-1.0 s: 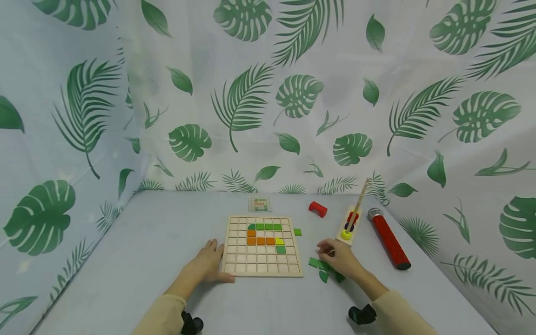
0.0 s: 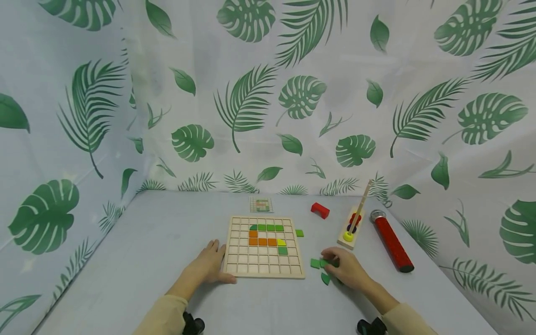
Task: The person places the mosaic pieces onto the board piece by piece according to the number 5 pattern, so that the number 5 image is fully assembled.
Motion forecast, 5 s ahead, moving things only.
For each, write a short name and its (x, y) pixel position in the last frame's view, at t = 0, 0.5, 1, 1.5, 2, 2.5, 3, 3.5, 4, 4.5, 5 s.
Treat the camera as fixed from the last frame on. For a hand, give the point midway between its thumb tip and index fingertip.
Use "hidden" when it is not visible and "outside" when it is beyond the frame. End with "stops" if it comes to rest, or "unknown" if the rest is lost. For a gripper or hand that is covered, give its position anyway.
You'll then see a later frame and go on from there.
green square tile: (323, 263) (320, 256) (311, 253) (292, 256) (283, 259) stops
right hand: (330, 260) (328, 252) (320, 248) (300, 252) (292, 255) (295, 252) (314, 249) (329, 254) (327, 273) stops

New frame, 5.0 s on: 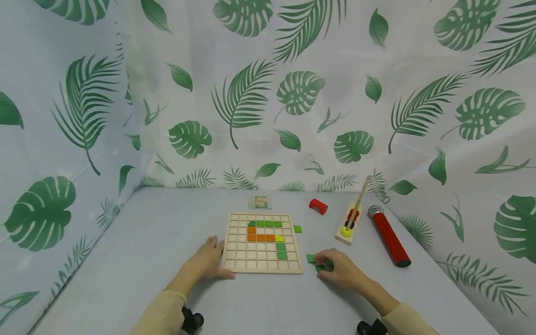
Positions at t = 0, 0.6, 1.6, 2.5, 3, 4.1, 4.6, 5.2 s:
green quarter-circle tile: (320, 268) (310, 259) (284, 262) stops
green square tile: (311, 259) (311, 259) (311, 259) (311, 259) (311, 259) (311, 259) (311, 256) (297, 254)
right hand: (323, 265) (315, 257) (288, 261) (293, 255) (316, 244) (320, 254) (320, 251) (306, 249)

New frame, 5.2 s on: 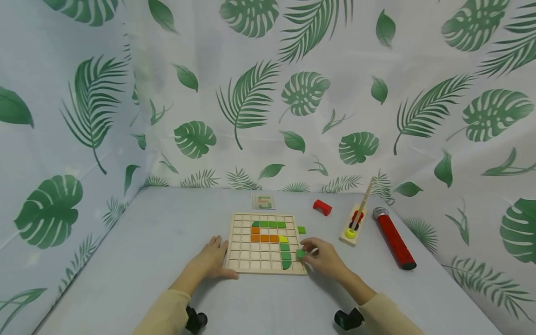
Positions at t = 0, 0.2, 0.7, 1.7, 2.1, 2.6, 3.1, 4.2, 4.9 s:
green square tile: (301, 255) (295, 254) (282, 259) (276, 264) stops
green square tile: (337, 264) (337, 264) (337, 264) (337, 264) (337, 264) (337, 264) (337, 264) (327, 256) (297, 253)
right hand: (310, 250) (305, 250) (291, 255) (288, 256) (306, 251) (329, 254) (342, 259) (336, 252) (307, 249)

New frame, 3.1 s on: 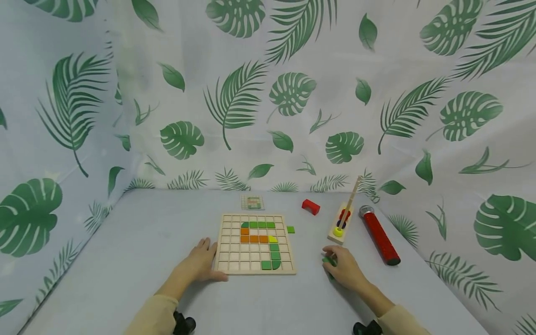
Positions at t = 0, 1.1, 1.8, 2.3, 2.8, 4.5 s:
green square tile: (329, 261) (316, 254) (287, 252) (267, 257) (255, 263) (256, 265)
right hand: (330, 256) (324, 249) (296, 247) (276, 252) (263, 258) (304, 255)

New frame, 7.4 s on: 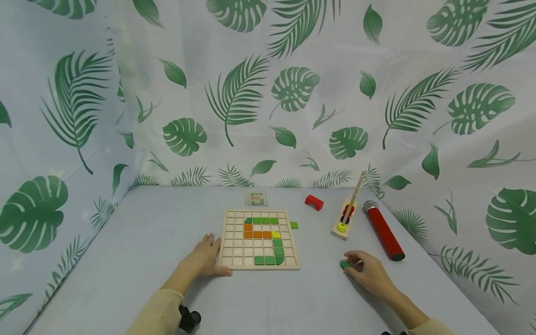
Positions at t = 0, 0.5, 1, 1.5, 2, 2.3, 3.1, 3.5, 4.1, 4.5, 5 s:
green quarter-circle tile: (344, 264) (317, 254) (290, 249) (265, 251) (249, 256) (249, 259) stops
right hand: (352, 261) (325, 251) (298, 246) (273, 247) (258, 253) (257, 255) (264, 245) (279, 231) (298, 223) (304, 224) (304, 226)

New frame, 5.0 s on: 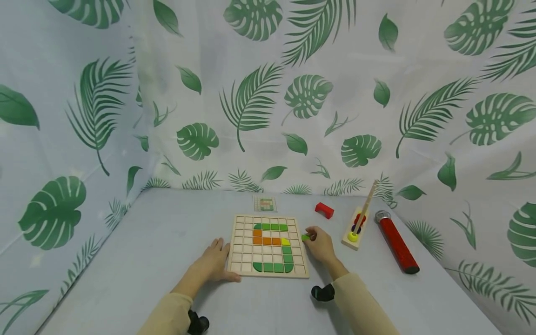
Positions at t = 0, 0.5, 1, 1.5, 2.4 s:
light green square tile: (306, 237) (305, 234) (286, 236) (271, 242) (256, 255)
right hand: (313, 234) (314, 230) (296, 231) (280, 239) (265, 251)

